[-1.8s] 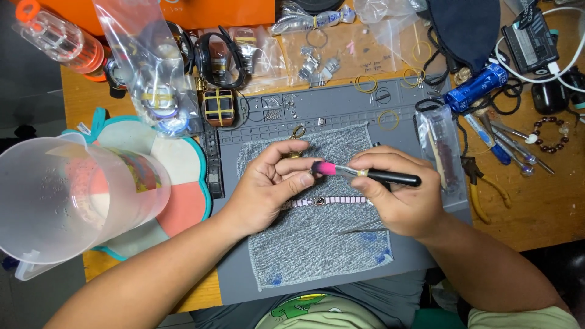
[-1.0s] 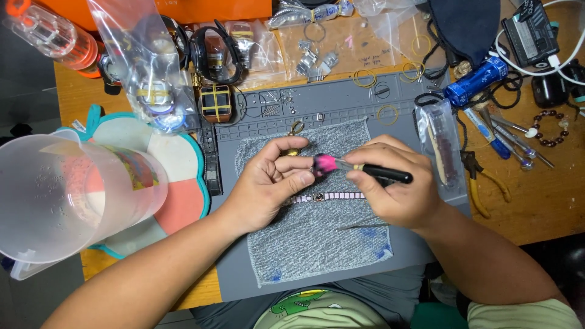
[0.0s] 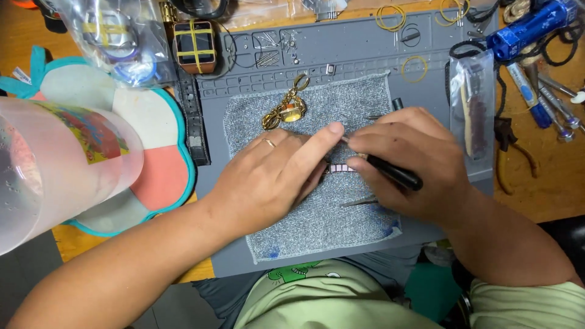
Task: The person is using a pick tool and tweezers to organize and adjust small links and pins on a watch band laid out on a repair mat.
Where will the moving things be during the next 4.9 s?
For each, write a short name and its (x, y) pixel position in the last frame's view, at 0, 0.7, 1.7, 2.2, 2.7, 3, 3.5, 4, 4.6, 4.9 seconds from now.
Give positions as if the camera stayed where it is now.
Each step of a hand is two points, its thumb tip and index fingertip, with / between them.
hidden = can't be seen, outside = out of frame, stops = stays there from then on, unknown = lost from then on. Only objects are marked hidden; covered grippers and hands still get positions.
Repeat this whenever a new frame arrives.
black-handled brush with pink bristles: (373, 160) (420, 154) (354, 180) (370, 161) (346, 183) (344, 183) (344, 185) (344, 186) (344, 184) (347, 182)
watch with pink link band: (336, 168) (336, 168) (316, 168) (320, 166) (317, 169) (316, 170) (316, 169) (314, 171) (317, 171) (319, 170)
small metal watch case back: hidden (322, 157) (328, 165) (344, 146) (320, 168) stops
left hand: (322, 160)/(333, 126) (323, 175)/(323, 116) (291, 147)/(311, 144) (308, 172)/(298, 162) (304, 173)/(293, 169) (302, 173)/(293, 169) (303, 175)/(292, 171) (310, 178)/(297, 168) (313, 173)/(300, 170) (312, 174)/(301, 171)
right hand: (350, 164)/(353, 147) (392, 140)/(384, 126) (334, 173)/(330, 161) (348, 159)/(348, 143) (331, 181)/(324, 162) (331, 179)/(323, 161) (327, 179)/(320, 160) (325, 179)/(320, 162) stops

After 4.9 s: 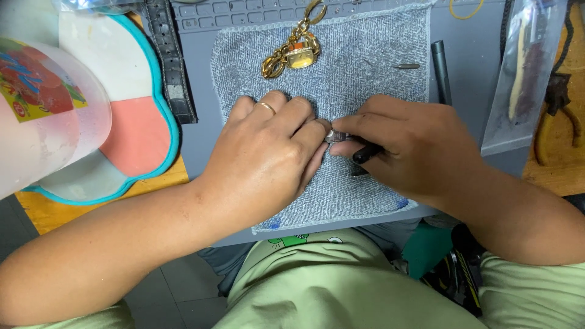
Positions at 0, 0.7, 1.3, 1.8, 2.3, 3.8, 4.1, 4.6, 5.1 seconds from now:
black-handled brush with pink bristles: (368, 152) (369, 152) (393, 157) (418, 164) (419, 183) (437, 158) (438, 155) (431, 162) (424, 177)
watch with pink link band: (335, 136) (341, 137) (346, 132) (357, 134) (363, 145) (361, 138) (364, 134) (363, 143) (366, 147)
small metal watch case back: (335, 135) (341, 135) (347, 130) (358, 132) (364, 143) (362, 136) (364, 133) (364, 141) (367, 145)
left hand: (326, 141)/(312, 136) (335, 153)/(318, 130) (340, 142)/(338, 129) (350, 142)/(357, 126) (344, 148)/(360, 137) (346, 148)/(360, 129) (341, 142)/(363, 126) (348, 152)/(366, 133) (350, 154)/(365, 136)
right hand: (338, 150)/(337, 124) (350, 148)/(350, 130) (353, 147)/(357, 125) (361, 149)/(368, 124) (365, 157)/(372, 136) (366, 156)/(382, 127) (369, 150)/(382, 121) (368, 155)/(378, 131) (365, 159)/(372, 140)

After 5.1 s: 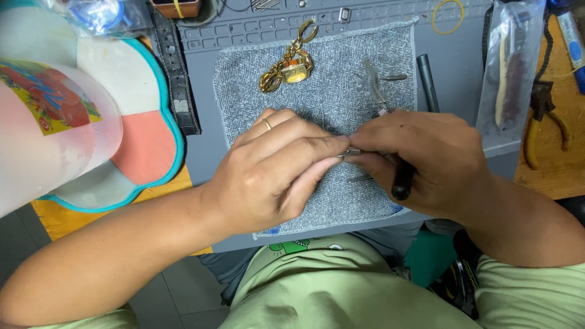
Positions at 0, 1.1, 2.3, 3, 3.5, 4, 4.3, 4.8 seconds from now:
black-handled brush with pink bristles: (403, 177) (404, 158) (429, 126) (430, 117) (428, 79) (441, 62) (440, 48) (440, 48)
watch with pink link band: (351, 152) (342, 144) (350, 136) stops
small metal watch case back: (351, 150) (342, 144) (345, 136) stops
left hand: (334, 158)/(348, 141) (331, 152)/(313, 153) unknown
right hand: (351, 162)/(356, 145) (400, 153)/(391, 151) (391, 127)/(396, 129) (395, 115)/(396, 118) (413, 91)/(414, 68) (436, 86)/(450, 47) (428, 99)/(421, 84) (441, 96)/(449, 73)

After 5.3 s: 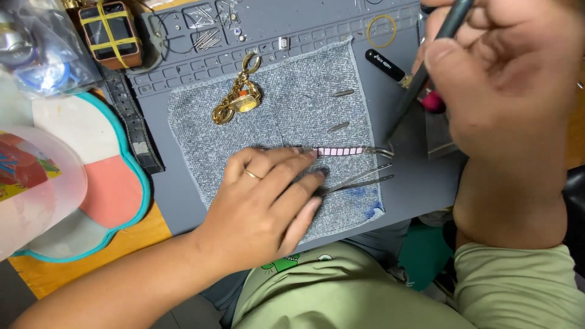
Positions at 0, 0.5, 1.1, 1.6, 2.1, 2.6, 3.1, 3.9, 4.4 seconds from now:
dark gray precision screwdriver: (427, 69) (363, 75) (406, 69) (365, 78) (378, 84) (371, 112) (376, 119) (368, 147) (369, 146)
left hand: (317, 198)/(317, 177) (303, 174)/(288, 155) (304, 177)/(294, 163) (314, 208)/(311, 189) (255, 152)/(251, 115) (264, 152)/(284, 152) (256, 143)/(274, 148) (248, 139)/(261, 158) (250, 138)/(267, 151)
right hand: (427, 34)/(416, 15) (380, 54)/(384, 29) (392, 58)/(390, 59) (353, 75)/(357, 68) (377, 78)/(377, 64) (391, 104)/(387, 85) (405, 115)/(398, 89) (391, 153)/(383, 126) (399, 156)/(391, 130)

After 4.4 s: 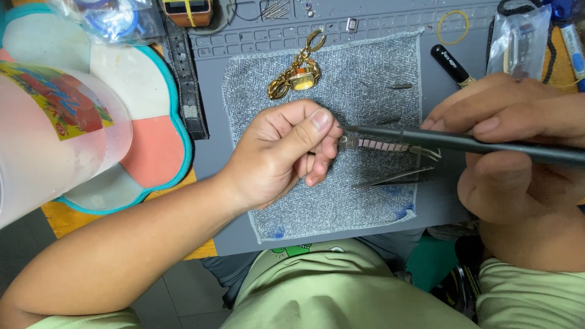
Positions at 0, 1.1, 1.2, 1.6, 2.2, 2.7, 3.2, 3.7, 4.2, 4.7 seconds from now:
dark gray precision screwdriver: (475, 144) (465, 150) (465, 150) (465, 153) (463, 152) (464, 153) (465, 151) (465, 152) (463, 152) (469, 152)
left hand: (324, 120)/(337, 137) (324, 117)/(341, 140) (325, 117)/(341, 138) (323, 114)/(340, 136) (325, 115)/(339, 142) (327, 118)/(340, 146) (327, 119)/(343, 143) (327, 122)/(346, 135) (328, 121)/(346, 135) (319, 114)/(350, 112)
right hand: (505, 159)/(492, 132) (470, 164)/(470, 136) (466, 166)/(468, 136) (450, 168)/(462, 138) (456, 169)/(464, 139) (461, 166)/(464, 139) (463, 164)/(467, 139) (463, 164)/(468, 138) (467, 160)/(468, 139) (490, 168)/(490, 143)

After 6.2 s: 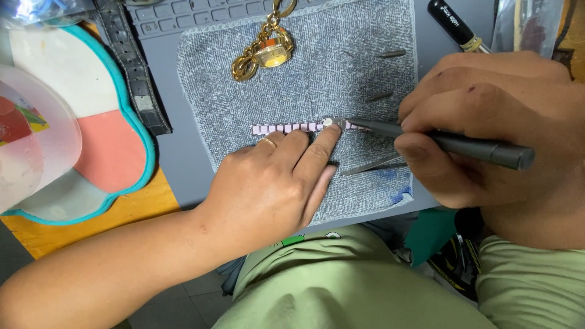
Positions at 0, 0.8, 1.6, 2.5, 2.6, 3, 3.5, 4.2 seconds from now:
dark gray precision screwdriver: (437, 140) (429, 134) (397, 138) (422, 144) (427, 134) (417, 138) (405, 138) (409, 133)
right hand: (407, 163)/(399, 130) (372, 147)/(396, 111) (386, 156)/(392, 122) (383, 148)/(384, 116) (386, 144)/(396, 108) (433, 169)/(440, 124) (407, 163)/(434, 142) (393, 164)/(468, 154)

